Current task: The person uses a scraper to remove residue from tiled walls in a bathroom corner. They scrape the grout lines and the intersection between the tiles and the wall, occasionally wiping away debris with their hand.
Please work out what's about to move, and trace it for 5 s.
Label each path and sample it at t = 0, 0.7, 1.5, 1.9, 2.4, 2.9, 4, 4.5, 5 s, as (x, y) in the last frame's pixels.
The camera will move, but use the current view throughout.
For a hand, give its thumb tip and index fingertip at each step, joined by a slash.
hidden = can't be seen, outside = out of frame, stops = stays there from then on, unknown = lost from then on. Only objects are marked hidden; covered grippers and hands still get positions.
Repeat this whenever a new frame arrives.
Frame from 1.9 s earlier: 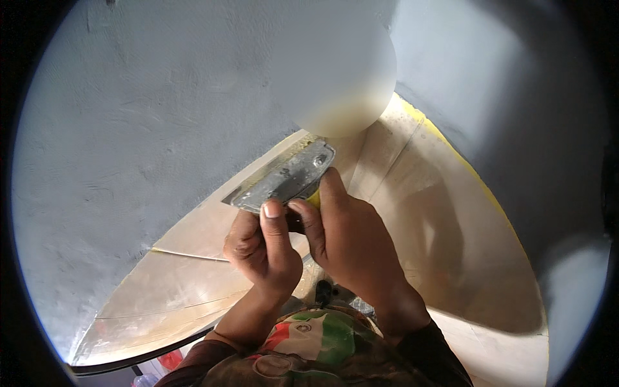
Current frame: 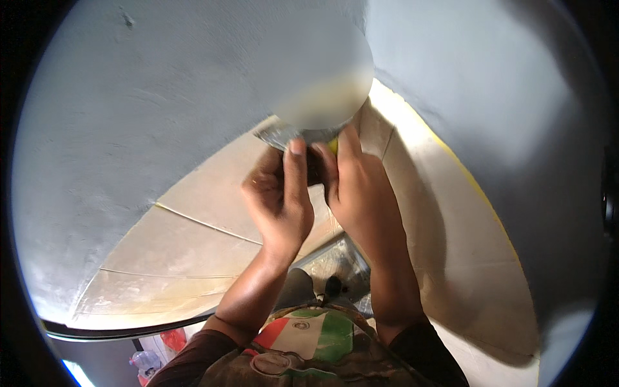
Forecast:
metal scraper with black and yellow handle: (331, 144) (345, 189) (334, 184) (326, 177) (318, 167) (327, 163) (320, 168) (324, 169) (307, 161)
left hand: (295, 146)/(312, 158) (305, 202)/(319, 188) (355, 282)/(360, 275) (354, 276)/(364, 264) (275, 171)/(315, 166) (274, 188)/(320, 162) (272, 175)/(320, 159) (277, 188)/(317, 171) (263, 175)/(308, 167)
right hand: (317, 149)/(336, 146) (333, 187)/(346, 169) (335, 164)/(320, 188) (322, 149)/(317, 180) (314, 134)/(306, 180) (327, 124)/(321, 175) (324, 118)/(327, 174) (328, 129)/(323, 170) (307, 120)/(315, 172)

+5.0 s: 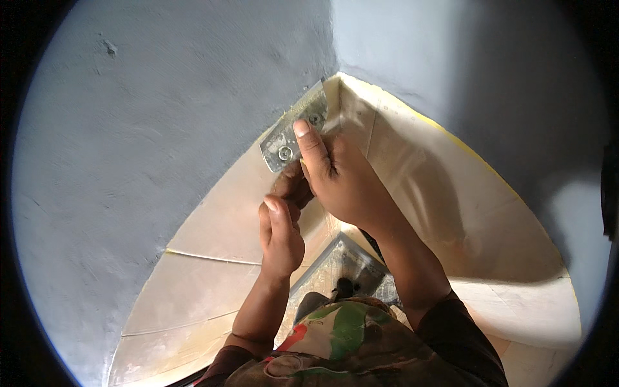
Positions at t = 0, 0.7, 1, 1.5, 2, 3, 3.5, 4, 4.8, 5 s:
metal scraper with black and yellow handle: (307, 164) (298, 181) (295, 178) (416, 250) (338, 246) (342, 231) (351, 194) (328, 196) (317, 212) (309, 207)
left hand: (264, 191)/(302, 172) (265, 223)/(305, 171) (263, 227)/(301, 164) (327, 255)/(343, 190) (339, 263)/(350, 272) (340, 269)/(350, 264) (336, 190)/(368, 208) (309, 154)/(332, 178) (299, 156)/(322, 183) (295, 154)/(321, 181)
right hand: (298, 124)/(315, 173) (293, 143)/(311, 192) (292, 139)/(307, 187) (431, 222)/(410, 235) (382, 282)/(386, 254) (361, 273)/(393, 232) (372, 280)/(374, 280) (385, 268)/(389, 264) (378, 291)/(382, 288) (379, 292)/(384, 288)

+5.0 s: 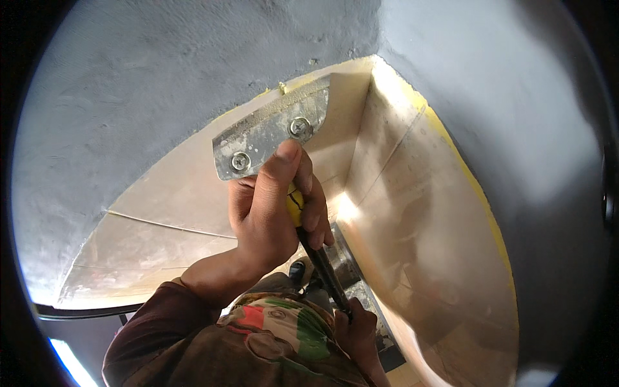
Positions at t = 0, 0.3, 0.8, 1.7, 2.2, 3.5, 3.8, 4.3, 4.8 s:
metal scraper with black and yellow handle: (294, 203) (293, 196) (336, 188) (339, 181) (342, 177) (342, 166) (342, 168) (342, 169) (336, 169)
left hand: (282, 146)/(304, 190) (287, 143)/(308, 186) (334, 141)/(346, 175) (337, 128)/(348, 165) (341, 122)/(350, 161) (343, 115)/(353, 164) (345, 117)/(353, 166) (346, 117)/(354, 164) (335, 126)/(345, 168)
right hand: (336, 313)/(343, 310) (339, 310)/(345, 310) (353, 295)/(361, 293) (358, 292)/(362, 297) (354, 282)/(357, 286) (348, 275)/(350, 281) (346, 274)/(348, 281) (344, 269)/(347, 277) (338, 267)/(343, 273)

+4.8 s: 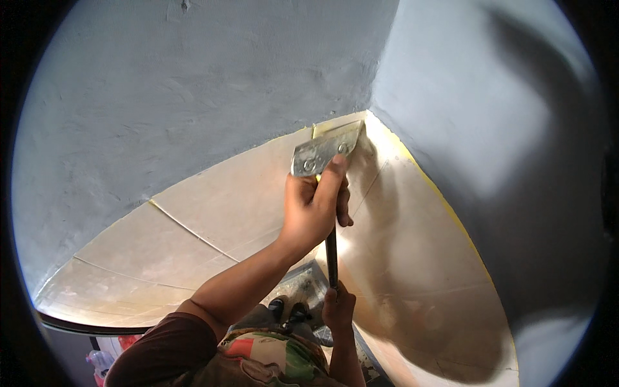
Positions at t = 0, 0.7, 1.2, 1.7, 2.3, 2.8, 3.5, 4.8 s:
metal scraper with black and yellow handle: (328, 196) (359, 252) (355, 231) (364, 201) (368, 196) (370, 193) (370, 187) (366, 201)
left hand: (338, 156)/(343, 188) (372, 274)/(376, 262) (344, 237)/(341, 260) (357, 205)/(373, 202) (358, 207)/(374, 207) (361, 204)/(376, 204) (362, 201)/(378, 207) (363, 202)/(373, 222)
right hand: (327, 287)/(330, 294) (326, 298)/(327, 291) (370, 261)/(370, 240) (383, 185)/(358, 201) (388, 174)/(365, 189) (385, 171)/(363, 189) (391, 170)/(369, 192) (393, 174)/(369, 193)

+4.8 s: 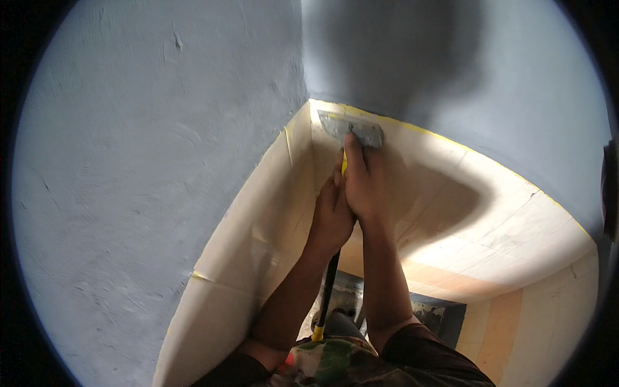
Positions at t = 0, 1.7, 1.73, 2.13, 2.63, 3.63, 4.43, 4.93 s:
metal scraper with black and yellow handle: (344, 165) (370, 168) (370, 166) (378, 168) (382, 169) (385, 171) (401, 171) (417, 176)
left hand: (342, 169)/(357, 180) (368, 175)/(376, 180) (368, 175)/(377, 181) (378, 178)/(385, 183) (385, 178)/(390, 177) (384, 180)/(391, 178) (400, 180)/(405, 182) (418, 185)/(421, 184)
right hand: (352, 132)/(343, 158) (375, 137)/(366, 164) (375, 137)/(366, 163) (383, 140)/(374, 162) (390, 139)/(381, 161) (393, 139)/(383, 165) (402, 141)/(395, 165) (421, 147)/(411, 171)

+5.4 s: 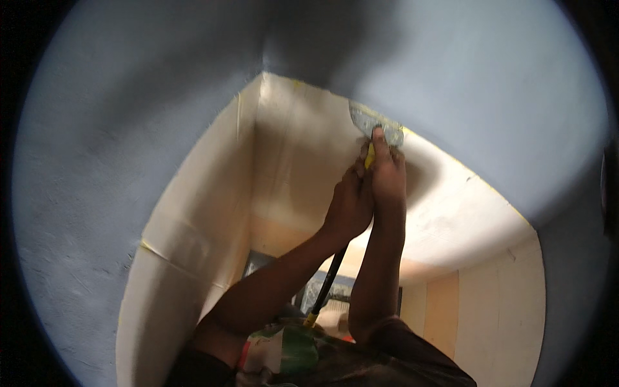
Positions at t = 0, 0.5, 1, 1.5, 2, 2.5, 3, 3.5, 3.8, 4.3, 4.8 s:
metal scraper with black and yellow handle: (369, 158) (377, 160) (390, 168) (401, 175) (393, 224) (460, 297) (474, 295) (359, 221) (325, 179) (319, 156) (317, 154)
left hand: (369, 171)/(367, 163) (377, 174)/(376, 168) (391, 181)/(389, 166) (399, 189)/(397, 183) (397, 238)/(399, 221) (415, 202)/(423, 156) (400, 198)/(390, 154) (317, 270)/(317, 258) (287, 248)/(289, 244) (314, 100)/(315, 124) (307, 93)/(310, 118)
right hand: (378, 131)/(363, 155) (388, 133)/(373, 158) (400, 144)/(381, 161) (411, 150)/(393, 167) (416, 214)/(395, 216) (491, 293)/(474, 292) (498, 287)/(481, 284) (387, 198)/(370, 198) (327, 140)/(319, 157) (324, 109)/(315, 123) (320, 106)/(316, 126)

